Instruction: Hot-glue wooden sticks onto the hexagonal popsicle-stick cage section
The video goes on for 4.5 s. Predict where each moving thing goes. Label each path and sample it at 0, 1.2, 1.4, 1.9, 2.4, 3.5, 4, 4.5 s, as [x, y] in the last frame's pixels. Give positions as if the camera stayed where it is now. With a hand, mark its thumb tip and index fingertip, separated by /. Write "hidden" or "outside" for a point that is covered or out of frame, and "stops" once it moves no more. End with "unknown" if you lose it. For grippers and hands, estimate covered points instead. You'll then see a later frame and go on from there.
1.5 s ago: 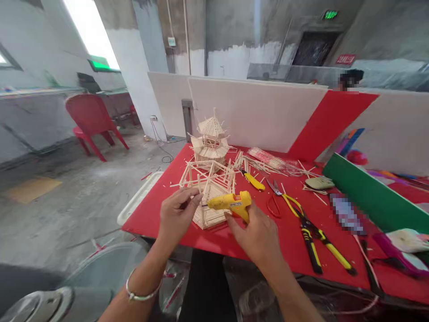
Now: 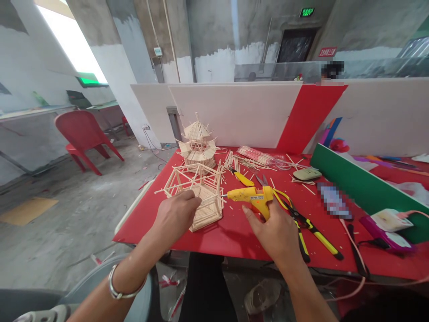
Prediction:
yellow hot glue gun: [256, 197] [255, 196] [254, 197] [254, 197] [252, 194] [243, 191] stops
right hand: [247, 207]/[261, 200] [248, 208]/[261, 198] [247, 209]/[261, 199] [246, 210]/[259, 200] [245, 206]/[258, 200] [248, 204]/[254, 193] stops

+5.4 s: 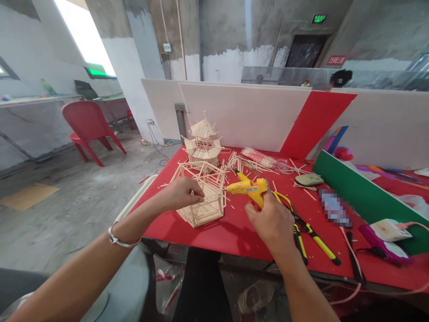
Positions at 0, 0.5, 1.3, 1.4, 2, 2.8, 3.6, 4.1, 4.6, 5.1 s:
yellow hot glue gun: [253, 189] [248, 189] [248, 190] [248, 191] [249, 191] [251, 192] [253, 193] [253, 194] [256, 195] [264, 201]
left hand: [200, 200]/[201, 200] [200, 199]/[202, 201] [199, 199]/[201, 200] [199, 198]/[201, 200] [198, 199]/[201, 200] [199, 199]/[201, 200] [199, 200]/[201, 201] [200, 200]/[201, 200] [203, 194]/[197, 200] [194, 186]/[193, 192]
right hand: [253, 202]/[258, 196] [251, 203]/[257, 196] [252, 204]/[257, 196] [251, 205]/[256, 196] [251, 205]/[256, 195] [245, 203]/[256, 199] [249, 202]/[255, 203] [249, 203]/[254, 202] [252, 205]/[255, 208] [260, 214]/[258, 220]

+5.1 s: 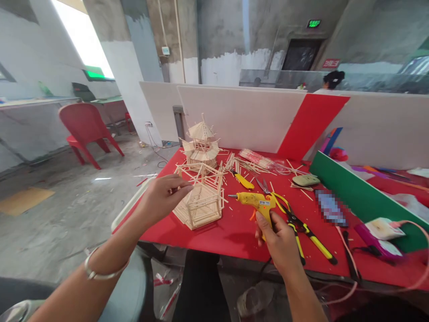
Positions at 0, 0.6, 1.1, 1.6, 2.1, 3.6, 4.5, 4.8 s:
yellow hot glue gun: [261, 202] [259, 222] [271, 225] [274, 230] [272, 226] stops
left hand: [192, 188]/[191, 193] [223, 252]/[221, 261] [232, 241]/[234, 247] [255, 210]/[256, 215] [226, 241]/[232, 240] [152, 198]/[166, 195] [179, 246]/[185, 244] [234, 242]/[237, 236]
right hand: [258, 215]/[256, 220] [265, 231]/[260, 231] [277, 232]/[274, 230] [285, 239]/[283, 233] [255, 233]/[250, 230] [235, 209]/[234, 199] [254, 239]/[247, 234] [253, 212]/[249, 209]

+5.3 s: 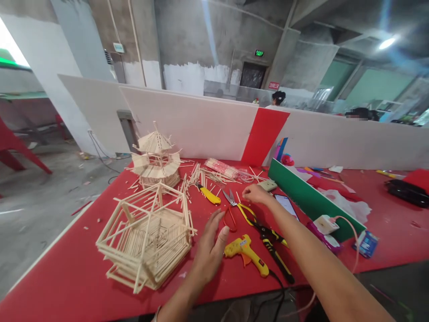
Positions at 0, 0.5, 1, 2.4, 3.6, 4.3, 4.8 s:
thin wooden stick: hidden hidden hidden hidden [179, 279] [169, 258] [167, 259]
left hand: [226, 228]/[225, 213] [221, 209]/[219, 199] [225, 209]/[226, 204] [211, 206]/[205, 201] [175, 286]/[184, 280] [168, 268]/[175, 264] [167, 266]/[172, 265]
right hand: [240, 195]/[241, 192] [227, 182]/[229, 177] [230, 184]/[231, 179] [203, 182]/[205, 180] [200, 279]/[189, 272] [168, 253]/[173, 263] [167, 249]/[173, 263]

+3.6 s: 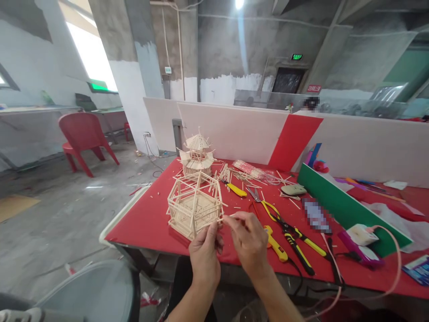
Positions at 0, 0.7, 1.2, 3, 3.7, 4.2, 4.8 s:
thin wooden stick: [218, 221] [210, 212] [209, 213] [209, 207] [230, 220] [224, 225] [228, 226]
red and yellow handled scissors: [260, 205] [260, 205] [260, 205] [260, 205] [259, 200] [258, 197] [278, 227]
left hand: [216, 222]/[219, 227] [210, 216]/[212, 219] [209, 215]/[210, 220] [205, 204]/[207, 206] [241, 224]/[230, 223] [235, 225]/[228, 223] [237, 225]/[231, 224]
right hand: [231, 223]/[225, 217] [211, 207]/[212, 217] [210, 204]/[211, 217] [212, 207]/[212, 218] [256, 204]/[261, 200] [254, 190]/[257, 190] [278, 220]/[261, 214]

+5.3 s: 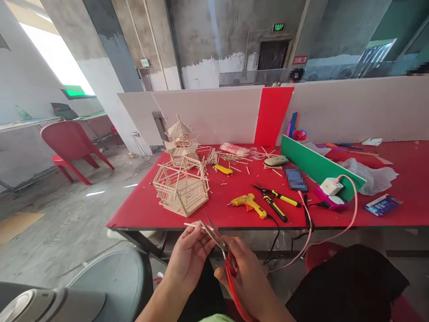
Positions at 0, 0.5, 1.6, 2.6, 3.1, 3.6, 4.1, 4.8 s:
thin wooden stick: [200, 228] [205, 246] [226, 271] [183, 178] [188, 183] stops
red and yellow handled scissors: [227, 255] [230, 279] [249, 299] [236, 173] stops
left hand: [203, 226]/[201, 229] [209, 243]/[207, 245] [229, 269]/[229, 268] [182, 179]/[177, 183] [185, 185]/[182, 185] stops
right hand: [215, 266]/[219, 238] [219, 287]/[222, 258] [238, 295]/[238, 293] [234, 175]/[237, 172] [204, 206]/[205, 207] [206, 213]/[206, 214] [213, 211]/[213, 211] [258, 208]/[258, 200]

